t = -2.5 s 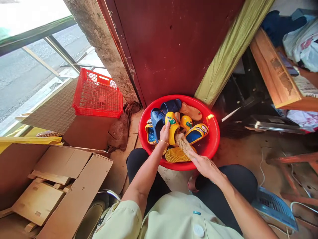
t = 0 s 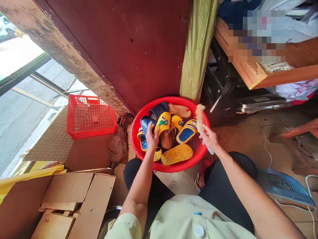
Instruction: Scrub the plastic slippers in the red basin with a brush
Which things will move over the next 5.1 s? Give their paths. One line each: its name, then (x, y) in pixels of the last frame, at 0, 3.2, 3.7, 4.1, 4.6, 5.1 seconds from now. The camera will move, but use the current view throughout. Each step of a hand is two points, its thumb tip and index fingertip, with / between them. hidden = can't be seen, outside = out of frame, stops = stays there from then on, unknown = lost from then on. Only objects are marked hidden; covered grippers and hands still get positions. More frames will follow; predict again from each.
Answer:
scrub brush with blue handle: (201, 123) (185, 123) (178, 134) (181, 135) (200, 127) (199, 120)
yellow slipper with green insole: (177, 155) (167, 134) (167, 132) (156, 124) (166, 126) (166, 126)
left hand: (158, 129)/(153, 122) (159, 128)/(171, 130) (166, 129)/(170, 128) (149, 123)/(149, 121) (192, 138)/(186, 129) (189, 132)/(184, 130)
right hand: (200, 131)/(202, 125) (190, 134)/(185, 127) (178, 138)/(174, 131) (191, 144)/(186, 137) (203, 133)/(200, 131) (202, 129)/(199, 124)

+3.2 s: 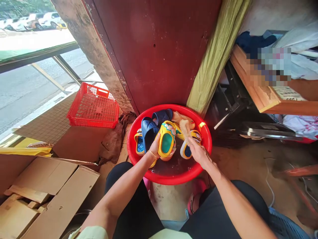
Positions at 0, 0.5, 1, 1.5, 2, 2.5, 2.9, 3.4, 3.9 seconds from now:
scrub brush with blue handle: (187, 133) (178, 142) (181, 144) (202, 141) (202, 133) (176, 149) (181, 148) (177, 148) (192, 125)
yellow slipper with green insole: (167, 139) (167, 136) (158, 125) (168, 130) stops
yellow slipper with blue insole: (191, 144) (191, 144) (191, 144) (196, 145) (194, 145) (170, 126) (171, 129) (168, 129) (175, 137)
left hand: (160, 131)/(171, 137) (166, 134)/(171, 134) (151, 123)/(152, 122) (191, 151)/(186, 140) (189, 143)/(184, 140) (168, 130)/(167, 126) (175, 137)/(172, 132) (163, 129)/(164, 127) (172, 139)/(175, 140)
right hand: (190, 146)/(187, 137) (177, 146)/(174, 138) (189, 156)/(185, 148) (204, 148)/(201, 145) (204, 143)/(201, 137) (183, 158)/(176, 150) (179, 140)/(176, 140) (192, 161)/(185, 150) (195, 140)/(193, 131)

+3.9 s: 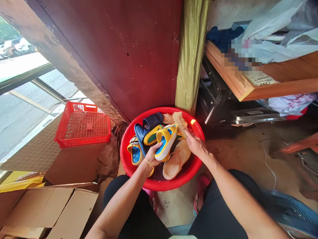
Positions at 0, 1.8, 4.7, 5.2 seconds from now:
scrub brush with blue handle: (181, 125) (190, 137) (177, 145) (183, 148)
yellow slipper with blue insole: (166, 141) (147, 134) stops
beige plastic slipper: (176, 160) (180, 160) (164, 138) (166, 143)
left hand: (164, 144)/(168, 144) (180, 160)/(176, 163) (158, 137)/(168, 138) (159, 138)/(167, 139)
right hand: (187, 140)/(184, 131) (192, 147)/(191, 137) (180, 152)/(177, 143) (190, 155)/(184, 148)

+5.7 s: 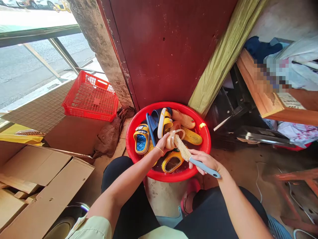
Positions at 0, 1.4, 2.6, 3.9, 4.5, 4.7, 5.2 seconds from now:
scrub brush with blue handle: (185, 151) (185, 144) (177, 146) (205, 127) (199, 128) (199, 130) (192, 132)
beige plastic slipper: (174, 139) (176, 143) (184, 140) (185, 130) (170, 122) (169, 126) (168, 130)
left hand: (169, 133)/(174, 137) (176, 147)/(175, 140) (177, 154)/(172, 134) (178, 144)/(175, 135) (169, 137)/(173, 135) (175, 145)/(173, 141) (180, 152)/(172, 137)
right hand: (191, 158)/(183, 153) (192, 155)/(187, 148) (183, 156)/(179, 145) (203, 141)/(203, 132) (199, 140)/(200, 133) (199, 140)/(200, 134) (194, 144)/(194, 137)

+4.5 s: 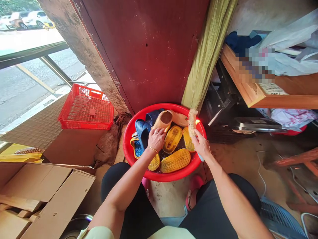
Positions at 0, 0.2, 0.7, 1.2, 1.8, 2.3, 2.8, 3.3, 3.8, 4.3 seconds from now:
scrub brush with blue handle: (192, 125) (192, 126) (187, 130) (185, 132) (184, 132) (188, 127) (195, 125) (187, 127) (169, 135) (183, 125)
yellow slipper with blue insole: (172, 138) (172, 138) (172, 138) (174, 138) (173, 137) (174, 134) (176, 137) (174, 134) (171, 128) (170, 134)
beige plastic slipper: (162, 123) (162, 126) (163, 131) stops
left hand: (165, 137)/(168, 135) (172, 145)/(170, 141) (177, 151)/(169, 137) (172, 151)/(170, 140) (175, 150)/(171, 137) (173, 139)/(169, 130) (177, 151)/(165, 131) (172, 148)/(166, 129) (168, 138)/(162, 128) (162, 135)/(168, 138)
right hand: (193, 136)/(194, 130) (194, 136)/(194, 131) (190, 140)/(189, 134) (189, 143)/(188, 136) (188, 144)/(187, 137) (190, 142)/(190, 133) (195, 139)/(196, 131) (189, 142)/(188, 132) (180, 150)/(174, 139) (187, 141)/(185, 132)

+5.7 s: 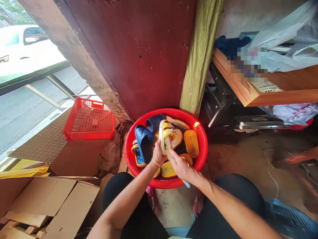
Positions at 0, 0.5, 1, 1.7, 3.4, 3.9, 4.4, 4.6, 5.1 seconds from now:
scrub brush with blue handle: (169, 149) (161, 144) (164, 140) (191, 144) (188, 131) (177, 129) (170, 136) (165, 155) (166, 153)
yellow slipper with green cartoon: (170, 169) (170, 169) (170, 169) (170, 169) (168, 150) (165, 147) (156, 140) (151, 138) (155, 139)
yellow slipper with blue insole: (166, 135) (167, 133) (171, 137) (161, 135) (157, 135) stops
left hand: (160, 140)/(167, 142) (162, 143)/(166, 142) (160, 146)/(165, 145) (169, 149)/(168, 138) (174, 153)/(171, 141) (168, 148)/(169, 141) (153, 134)/(163, 136) (148, 132)/(157, 134) (156, 134)/(159, 134)
right hand: (172, 160)/(169, 150) (177, 155)/(170, 145) (179, 151)/(172, 142) (197, 154)/(192, 143) (190, 147)/(188, 137) (180, 147)/(177, 136) (176, 154)/(173, 144) (175, 170)/(167, 160) (170, 159)/(165, 152)

